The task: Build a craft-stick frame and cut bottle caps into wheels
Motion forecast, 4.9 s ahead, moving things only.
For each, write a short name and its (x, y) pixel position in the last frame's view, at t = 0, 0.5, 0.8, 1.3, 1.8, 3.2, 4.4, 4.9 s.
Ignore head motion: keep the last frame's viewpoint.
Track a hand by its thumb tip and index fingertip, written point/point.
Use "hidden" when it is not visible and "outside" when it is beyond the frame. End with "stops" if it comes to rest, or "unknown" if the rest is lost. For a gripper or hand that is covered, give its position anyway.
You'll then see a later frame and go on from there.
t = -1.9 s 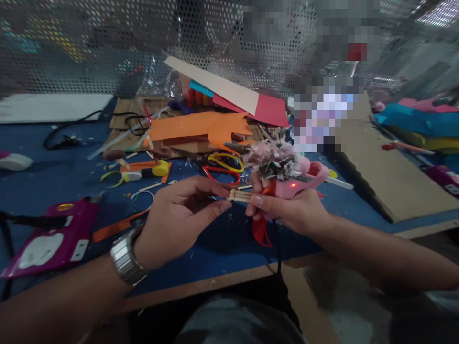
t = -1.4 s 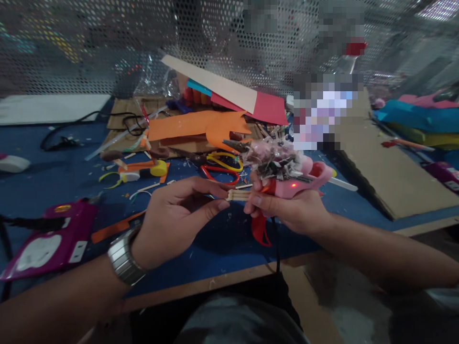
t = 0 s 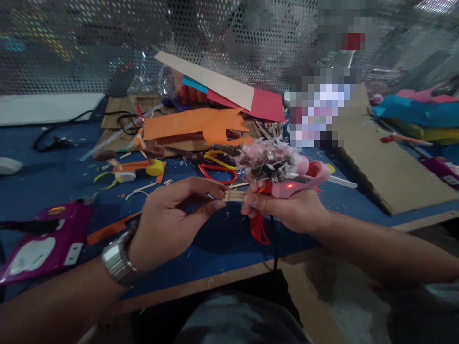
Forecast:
right hand: (241, 201)/(248, 202) (239, 204)/(251, 193) (238, 202)/(245, 193) (239, 204)/(243, 196) (237, 210)/(244, 194) (238, 209)/(245, 195) (238, 209)/(246, 196) (236, 216)/(247, 195)

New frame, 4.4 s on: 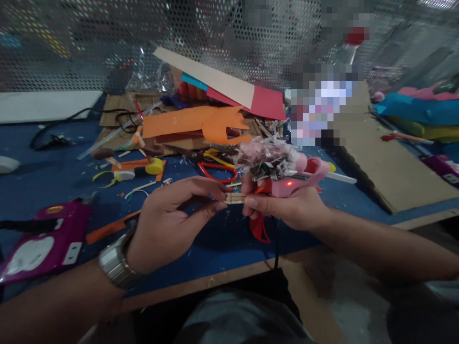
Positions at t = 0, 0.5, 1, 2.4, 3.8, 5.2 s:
wooden craft-stick frame: (235, 199) (235, 199) (236, 198) (236, 198) (238, 197) (192, 178)
pink hot glue gun: (287, 176) (288, 176) (288, 177) (288, 177) (288, 176) (272, 156)
left hand: (223, 201)/(221, 203) (224, 202)/(221, 202) (222, 200)/(222, 201) (224, 202)/(224, 200) (226, 201)/(223, 199) (207, 172)/(191, 157)
right hand: (239, 208)/(247, 195) (237, 215)/(248, 194) (240, 217)/(248, 194) (240, 215)/(247, 194) (242, 209)/(244, 195) (256, 190)/(248, 162)

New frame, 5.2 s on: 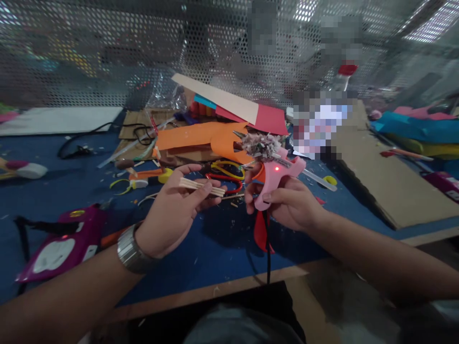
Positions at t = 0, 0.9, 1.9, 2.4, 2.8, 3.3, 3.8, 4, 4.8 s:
wooden craft-stick frame: (202, 187) (217, 200) (225, 196) (222, 190) (224, 194) (223, 190) (230, 200) (229, 200) (235, 198)
pink hot glue gun: (276, 170) (266, 175) (271, 174) (267, 171) (266, 172) (271, 171) (283, 167) stops
left hand: (217, 183)/(202, 168) (231, 199)/(215, 176) (246, 207)/(227, 174) (237, 197)/(227, 195) (240, 202)/(229, 202) (234, 193)/(229, 198) (242, 202)/(235, 218) (241, 202)/(235, 217) (237, 204)/(241, 198)
right hand: (262, 200)/(254, 174) (244, 197)/(240, 186) (238, 205)/(246, 202) (242, 190)/(249, 187) (237, 200)/(247, 195) (242, 188)/(248, 198) (247, 190)/(256, 175) (245, 194)/(257, 177) (245, 196)/(255, 176)

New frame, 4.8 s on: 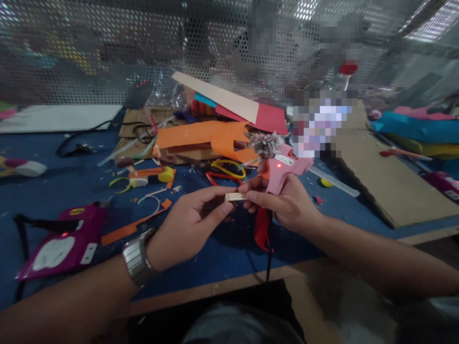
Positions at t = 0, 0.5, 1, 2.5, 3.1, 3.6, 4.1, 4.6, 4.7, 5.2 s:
wooden craft-stick frame: (235, 197) (236, 195) (239, 198) (215, 191) (214, 192) (213, 192) (212, 191) (214, 190) (219, 195) (232, 210)
pink hot glue gun: (283, 165) (280, 168) (268, 169) (283, 169) (280, 163) (286, 154) (276, 153) (329, 186) (328, 188) (324, 193)
left hand: (237, 202)/(241, 196) (231, 197)/(230, 189) (232, 200)/(231, 193) (230, 190)/(224, 192) (229, 196)/(223, 194) (229, 193)/(221, 193) (226, 187)/(220, 192) (226, 191)/(220, 199) (230, 200)/(221, 207) (227, 212)/(218, 227)
right hand: (245, 195)/(255, 174) (256, 173)/(251, 173) (250, 181)/(243, 186) (251, 182)/(265, 195) (249, 184)/(267, 189) (263, 196)/(268, 179) (259, 192)/(262, 173) (316, 190)/(316, 188) (314, 196)/(314, 194) (313, 192)/(311, 188)

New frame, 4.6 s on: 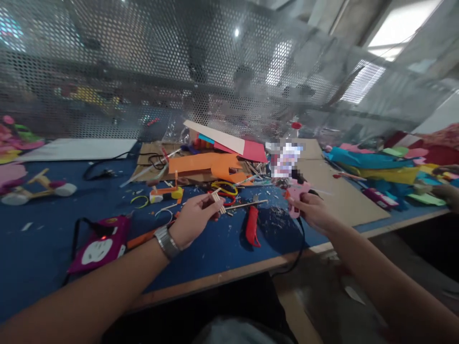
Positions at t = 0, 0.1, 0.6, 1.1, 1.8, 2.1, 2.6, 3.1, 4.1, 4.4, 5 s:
wooden craft-stick frame: (219, 202) (222, 205) (231, 217) (234, 220) (227, 214) (234, 220) (223, 204) (216, 205) hidden hidden hidden
pink hot glue gun: (294, 196) (296, 199) (296, 204) (292, 208) stops
yellow bottle cap: (299, 196) (299, 196) (299, 196) (299, 196) (299, 196) (299, 195) (268, 166) (236, 182) (233, 195) stops
left hand: (228, 200)/(223, 208) (231, 207)/(223, 215) (228, 218)/(221, 231) (231, 221)/(223, 231) (230, 223)/(226, 222) (229, 226)/(224, 225) (219, 203)/(211, 204) (207, 203)/(202, 207) (231, 203)/(233, 209) (231, 210)/(226, 213) (228, 206)/(230, 207)
right hand: (287, 199)/(289, 200) (287, 204)/(289, 205) (287, 203)/(287, 201) (302, 209)/(299, 208) (304, 192)/(302, 192) (294, 189)/(293, 184) (269, 172)/(270, 172) (240, 189)/(241, 190) (236, 203)/(239, 204) (236, 205)/(239, 205) (239, 205)/(241, 207)

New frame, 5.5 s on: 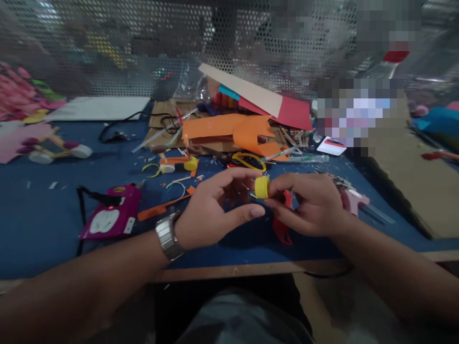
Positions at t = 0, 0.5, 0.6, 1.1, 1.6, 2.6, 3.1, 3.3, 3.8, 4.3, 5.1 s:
yellow bottle cap: (262, 187) (245, 183) (240, 180) (238, 178) (243, 184) (244, 185) (239, 177) (238, 176) (241, 179) (242, 180) (238, 171)
red utility knife: (283, 223) (283, 223) (280, 222) (300, 212) (312, 123) (224, 87) (289, 117) (320, 104) (273, 135) (276, 138) (291, 151)
orange paper sheet: (229, 131) (229, 131) (229, 131) (229, 131) (229, 131) (206, 95) (198, 117) stops
thin wooden skewer: (290, 206) (290, 206) (290, 206) (283, 188) (265, 173) stops
left hand: (267, 208)/(261, 177) (255, 190)/(250, 179) (253, 187)/(246, 177) (254, 185)/(243, 177) (254, 190)/(246, 185) (255, 196)/(246, 181) (246, 179)/(241, 174) (245, 178)/(240, 173) (251, 184)/(243, 176) (249, 184)/(244, 178) (247, 175)/(240, 165)
right hand: (267, 200)/(268, 204) (269, 213)/(276, 207) (271, 214)/(282, 207) (280, 199)/(291, 194) (297, 151)/(295, 116) (225, 100)/(223, 69) (290, 104)/(280, 124) (305, 109)/(304, 115) (270, 148)/(263, 145) unknown

